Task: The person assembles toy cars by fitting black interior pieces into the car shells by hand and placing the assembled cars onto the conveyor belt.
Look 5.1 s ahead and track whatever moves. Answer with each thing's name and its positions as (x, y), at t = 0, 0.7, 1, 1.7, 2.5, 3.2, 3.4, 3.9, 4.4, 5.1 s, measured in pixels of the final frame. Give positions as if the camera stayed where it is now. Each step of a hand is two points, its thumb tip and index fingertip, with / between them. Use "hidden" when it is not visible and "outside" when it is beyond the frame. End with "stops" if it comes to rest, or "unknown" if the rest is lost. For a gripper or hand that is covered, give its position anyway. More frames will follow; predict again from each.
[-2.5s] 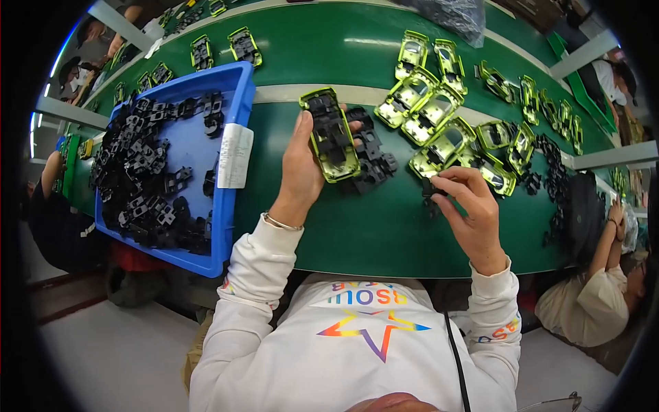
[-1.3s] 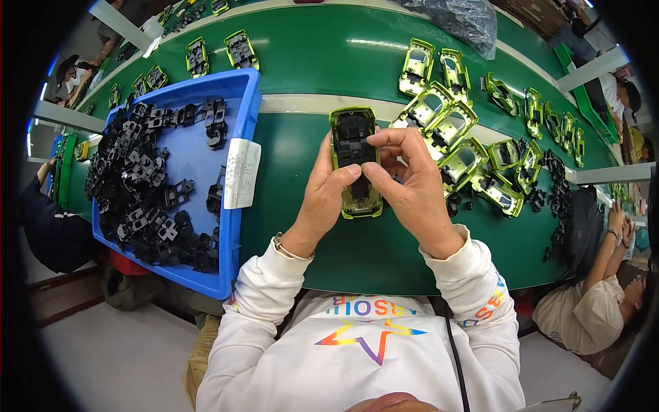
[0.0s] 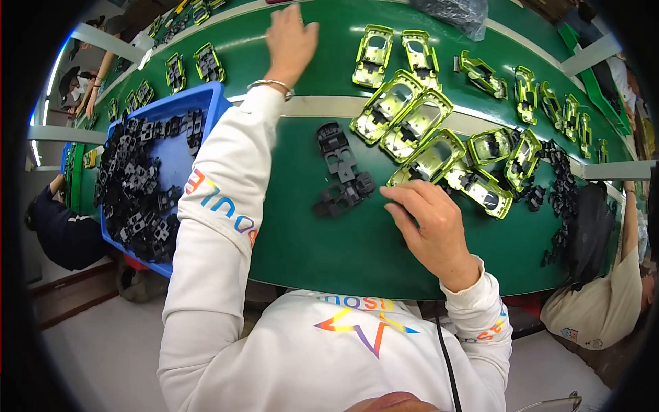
lime green toy car shell: (373, 56) (272, 98) (253, 143) (259, 153) (259, 145) (279, 160) (283, 158) (301, 163) (297, 137) (313, 146)
black plastic car interior: (335, 150) (327, 142) (325, 129) (290, 156) (281, 134) (294, 141) (297, 141) (310, 149) (298, 125) (320, 133)
small black plastic piece: hidden hidden hidden hidden hidden hidden hidden hidden (405, 235) (315, 169)
left hand: (318, 25)/(296, 6) (274, 74)/(284, 67) (246, 120)/(262, 108) (253, 130)/(280, 106) (262, 140)/(279, 113) (290, 156)/(296, 114) (288, 152)/(296, 115) (302, 154)/(310, 119) (290, 131)/(298, 105) (289, 136)/(310, 107)
right hand: (393, 209)/(391, 193) (346, 161)/(341, 156) (340, 140)/(336, 123) (310, 183)/(306, 152) (296, 173)/(291, 136) (315, 176)/(290, 137) (322, 174)/(290, 138) (326, 170)/(301, 133) (419, 243)/(423, 225) (344, 185)/(330, 169)

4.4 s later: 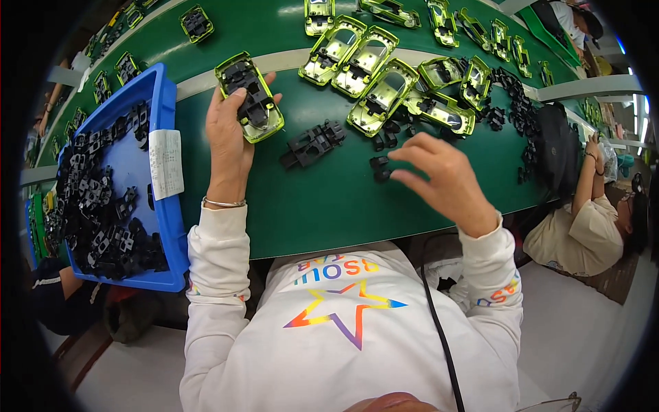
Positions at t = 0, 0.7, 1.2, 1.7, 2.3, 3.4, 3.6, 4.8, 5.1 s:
lime green toy car shell: (249, 97) (282, 100) (290, 102) (288, 105) (286, 109) (216, 16) stops
lime green toy car shell: (319, 12) (319, 12) (319, 12) (319, 12) (319, 12) (289, 7) (287, 17) (234, 109) (229, 103)
black plastic car interior: (247, 91) (280, 91) (287, 93) (285, 96) (283, 100) (216, 14) stops
black plastic car interior: (313, 144) (313, 144) (313, 144) (313, 144) (313, 144) (313, 144) (301, 161) (248, 106) (245, 96)
small black plastic piece: (380, 168) (274, 108) (257, 99) (264, 99) (264, 98) hidden hidden hidden hidden
left hand: (241, 90)/(245, 67) (242, 91)/(258, 63) (245, 95)/(259, 66) (257, 102)/(261, 70) (263, 108)/(263, 77) (299, 9)/(270, 1) (303, 21)/(273, 15) (214, 106)/(248, 80) (214, 109)/(253, 81)
right hand: (396, 173)/(395, 153) (307, 120)/(290, 104) (280, 102)/(266, 92) (281, 104)/(272, 87) (280, 108)/(277, 82) (353, 156)/(344, 129) (325, 164)/(303, 140) (271, 139)/(271, 97) (256, 127)/(259, 87)

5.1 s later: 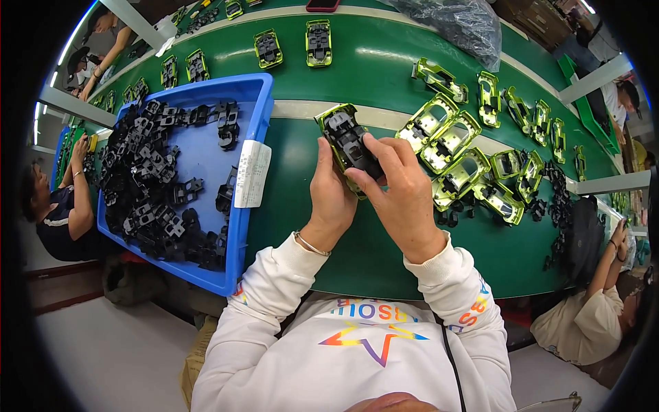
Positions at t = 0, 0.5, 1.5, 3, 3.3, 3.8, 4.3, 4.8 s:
lime green toy car shell: (349, 149) (351, 150) (363, 152) (362, 162) (370, 165) (384, 171) stops
black plastic car interior: (352, 143) (350, 144) (361, 142) (357, 152) (366, 155) (384, 161) stops
small black plastic piece: hidden hidden hidden (441, 220) (443, 226) (387, 165) stops
left hand: (316, 141)/(356, 129) (316, 143)/(358, 130) (337, 146)/(375, 138) (350, 141)/(358, 133) unknown
right hand: (354, 174)/(368, 141) (355, 183)/(364, 143) (378, 194)/(359, 149) (447, 231)/(449, 220) (452, 236)/(452, 228) (396, 177)/(391, 164) (396, 175)/(392, 161) (392, 177)/(399, 160)

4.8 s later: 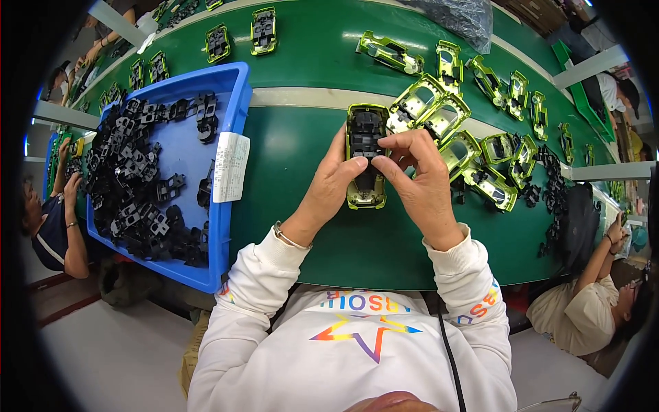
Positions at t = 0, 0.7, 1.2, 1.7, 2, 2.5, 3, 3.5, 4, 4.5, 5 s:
lime green toy car shell: (367, 156) (311, 76) (288, 33) stops
lime green toy car shell: (390, 54) (390, 54) (390, 54) (343, 69) (298, 106) (312, 107) (330, 85) (290, 112) (283, 97) (289, 116) (286, 113)
black plastic car interior: (367, 146) (308, 71) (288, 30) stops
bunch of black plastic car interiors: hidden hidden hidden hidden hidden (126, 175) (150, 178) (219, 148) (333, 196) stops
black plastic car interior: hidden hidden hidden hidden hidden hidden hidden (289, 87) (371, 165) (386, 168) (398, 190)
left hand: (361, 158)/(363, 121) (306, 73)/(302, 60) (380, 46)/(384, 16) (364, 81)/(323, 69) (314, 116)/(306, 93) (313, 200)/(298, 166) (347, 147)/(339, 119) (314, 113)/(302, 102) (312, 92)/(279, 81) (277, 93)/(291, 93) (283, 94)/(292, 92)
right hand: (377, 162)/(384, 145) (402, 161)/(402, 133) (422, 199)/(419, 184) (393, 206)/(386, 193) (200, 204)/(163, 157) (145, 189)/(134, 131) (174, 169)/(179, 152) (274, 111)/(264, 83) (356, 195)/(366, 130) (411, 184)/(401, 155) (440, 200)/(424, 176)

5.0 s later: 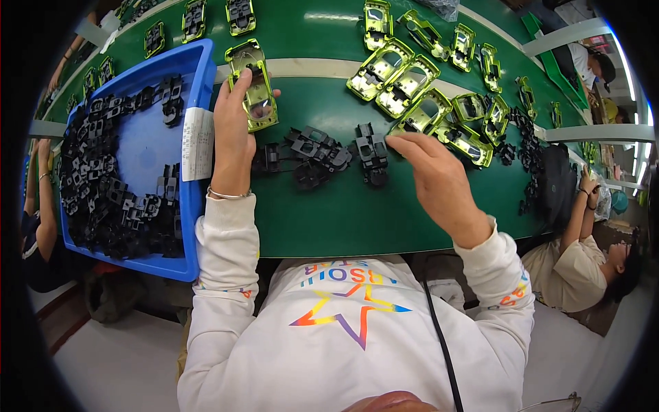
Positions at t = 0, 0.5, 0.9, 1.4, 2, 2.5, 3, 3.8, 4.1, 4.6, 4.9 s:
lime green toy car shell: (251, 85) (260, 87) (274, 85) (270, 83) (267, 81) (297, 106) (276, 96) (270, 97) (269, 98) (278, 101) (277, 102)
black plastic car interior: (371, 154) (379, 163) (274, 80) (278, 93) (332, 82) (303, 91) (289, 101) (269, 91) stops
left hand: (248, 70)/(256, 68) (230, 81)/(263, 68) (242, 84)/(268, 65) (238, 84)/(271, 62) (246, 88)/(257, 59) (263, 87)/(293, 73) (234, 88)/(276, 64) (235, 94)/(279, 68) (233, 93)/(280, 66) (239, 93)/(277, 67) (251, 94)/(283, 71)
right hand: (415, 162)/(397, 138) (402, 148)/(381, 134) (305, 101)/(296, 65) (298, 130)/(293, 81) (342, 125)/(345, 76) (323, 117)/(322, 71) (308, 132)/(309, 85) (287, 126)/(289, 82) (287, 123)/(290, 77) (295, 125)/(299, 89) (292, 120)/(296, 83)

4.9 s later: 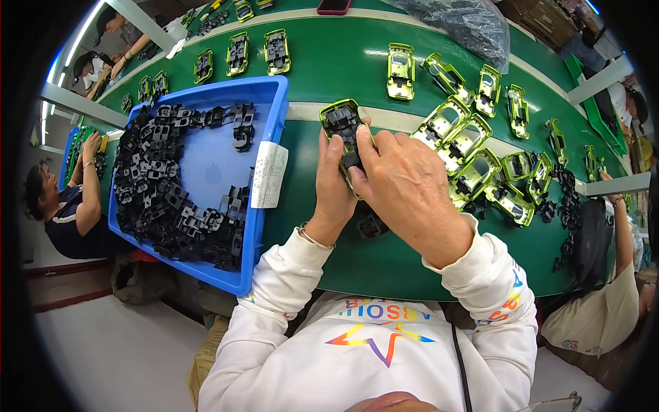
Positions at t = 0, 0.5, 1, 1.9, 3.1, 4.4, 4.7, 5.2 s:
lime green toy car shell: (347, 147) (351, 149) (356, 144) (359, 145) (362, 145) (368, 157) (373, 161) (322, 59)
black plastic car interior: (345, 136) (348, 139) (354, 136) (358, 138) (361, 136) (367, 147) (374, 150) (321, 56)
small black plastic piece: hidden hidden hidden (456, 199) (380, 157) (368, 152) (375, 152) hidden
left hand: (324, 136)/(353, 118) (339, 141)/(350, 120) (359, 137)/(358, 109) (345, 131)/(360, 108) (361, 150)/(334, 106) (366, 161)/(362, 120) (368, 165)/(369, 127) (317, 52)/(314, 46)
right hand: (361, 167)/(367, 133) (364, 166)/(361, 135) (475, 177)/(472, 152) (467, 208)/(463, 194) (396, 149)/(391, 143) (381, 162)/(385, 147) (382, 159)/(388, 140) (451, 191)/(444, 174)

